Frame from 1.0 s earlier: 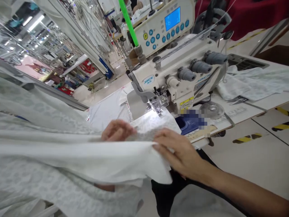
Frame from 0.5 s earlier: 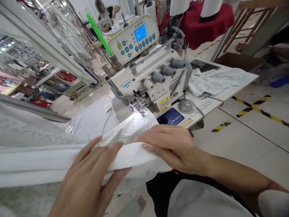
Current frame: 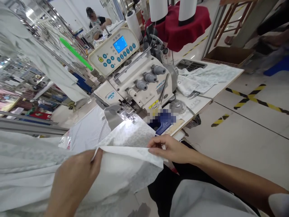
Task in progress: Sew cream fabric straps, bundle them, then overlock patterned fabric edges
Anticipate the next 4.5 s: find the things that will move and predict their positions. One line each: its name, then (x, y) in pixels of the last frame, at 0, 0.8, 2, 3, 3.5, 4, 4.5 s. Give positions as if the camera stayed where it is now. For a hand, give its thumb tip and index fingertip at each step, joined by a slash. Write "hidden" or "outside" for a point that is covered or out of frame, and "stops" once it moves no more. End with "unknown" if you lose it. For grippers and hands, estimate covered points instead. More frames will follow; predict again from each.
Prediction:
pale leopard-print garment panels: (90, 172) (80, 166) (92, 156) (94, 156) (89, 154) (83, 162) (81, 162)
right hand: (148, 153)/(147, 154) (143, 146)/(148, 152) (149, 142)/(151, 149) (146, 147)/(144, 149) (144, 136)/(152, 146) (140, 148)/(140, 137) (141, 138)/(141, 131)

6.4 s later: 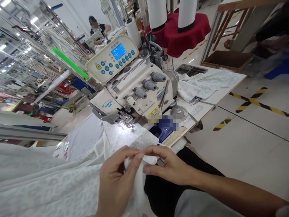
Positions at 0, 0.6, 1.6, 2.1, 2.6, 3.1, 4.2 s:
pale leopard-print garment panels: (77, 178) (85, 168) (80, 172) (82, 172) (87, 170) (82, 182) (76, 193)
left hand: (140, 152)/(143, 156) (136, 133)/(138, 133) (134, 145)/(132, 136) (133, 139)/(132, 130) (140, 159)/(145, 152) (136, 159)/(141, 155) (147, 166)/(153, 162)
right hand: (143, 169)/(142, 158) (150, 142)/(152, 147) (150, 155)/(152, 159) (149, 151)/(154, 160) (148, 150)/(147, 151) (198, 167)/(195, 163) (149, 160)/(152, 165)

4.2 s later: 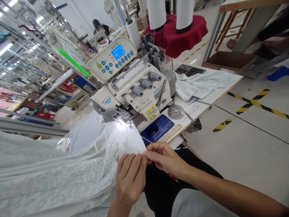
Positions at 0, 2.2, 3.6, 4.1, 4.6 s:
pale leopard-print garment panels: (77, 178) outside hidden hidden hidden
right hand: (144, 153)/(146, 158) (127, 160)/(124, 158) unknown

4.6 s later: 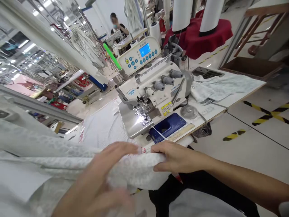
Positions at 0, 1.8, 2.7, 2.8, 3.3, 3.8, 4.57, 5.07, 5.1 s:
pale leopard-print garment panels: (81, 169) (76, 146) (119, 125) (117, 125) (109, 128) (114, 125) (123, 128) (119, 125) (119, 124)
left hand: (143, 174)/(141, 152) (113, 163)/(115, 156) (143, 118)/(144, 120) (143, 118)/(143, 121) (137, 123)/(135, 125) (144, 128)/(147, 118) (152, 141)/(157, 137) (147, 139)/(153, 128) (145, 138)/(152, 127)
right hand: (156, 172)/(157, 164) (130, 144)/(132, 145) (159, 130)/(159, 134) (158, 133)/(160, 136) (150, 145)/(156, 147) (156, 136)/(162, 144) (157, 141)/(154, 144) (157, 136)/(163, 147) (157, 135)/(163, 146)

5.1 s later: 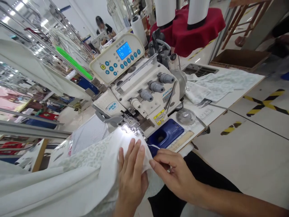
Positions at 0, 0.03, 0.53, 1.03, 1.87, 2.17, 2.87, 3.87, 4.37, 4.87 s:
pale leopard-print garment panels: (81, 181) (81, 180) (80, 174) (75, 182) (56, 216) (66, 213) (60, 201) (66, 183) (78, 183) (80, 182)
left hand: (141, 162)/(145, 149) (138, 161)/(144, 148) (126, 149)/(134, 133) (116, 127)/(119, 128) unknown
right hand: (152, 159)/(160, 174) (151, 158)/(160, 173) (144, 151)/(146, 155) (147, 154)/(156, 166) (149, 171)/(144, 179) (142, 170)/(138, 176) (146, 166)/(142, 162) (141, 162)/(143, 159) (150, 152)/(149, 157) (155, 157)/(148, 153)

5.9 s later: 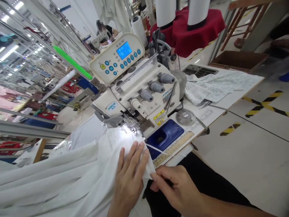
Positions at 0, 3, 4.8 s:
right hand: (153, 174)/(154, 190) outside unknown

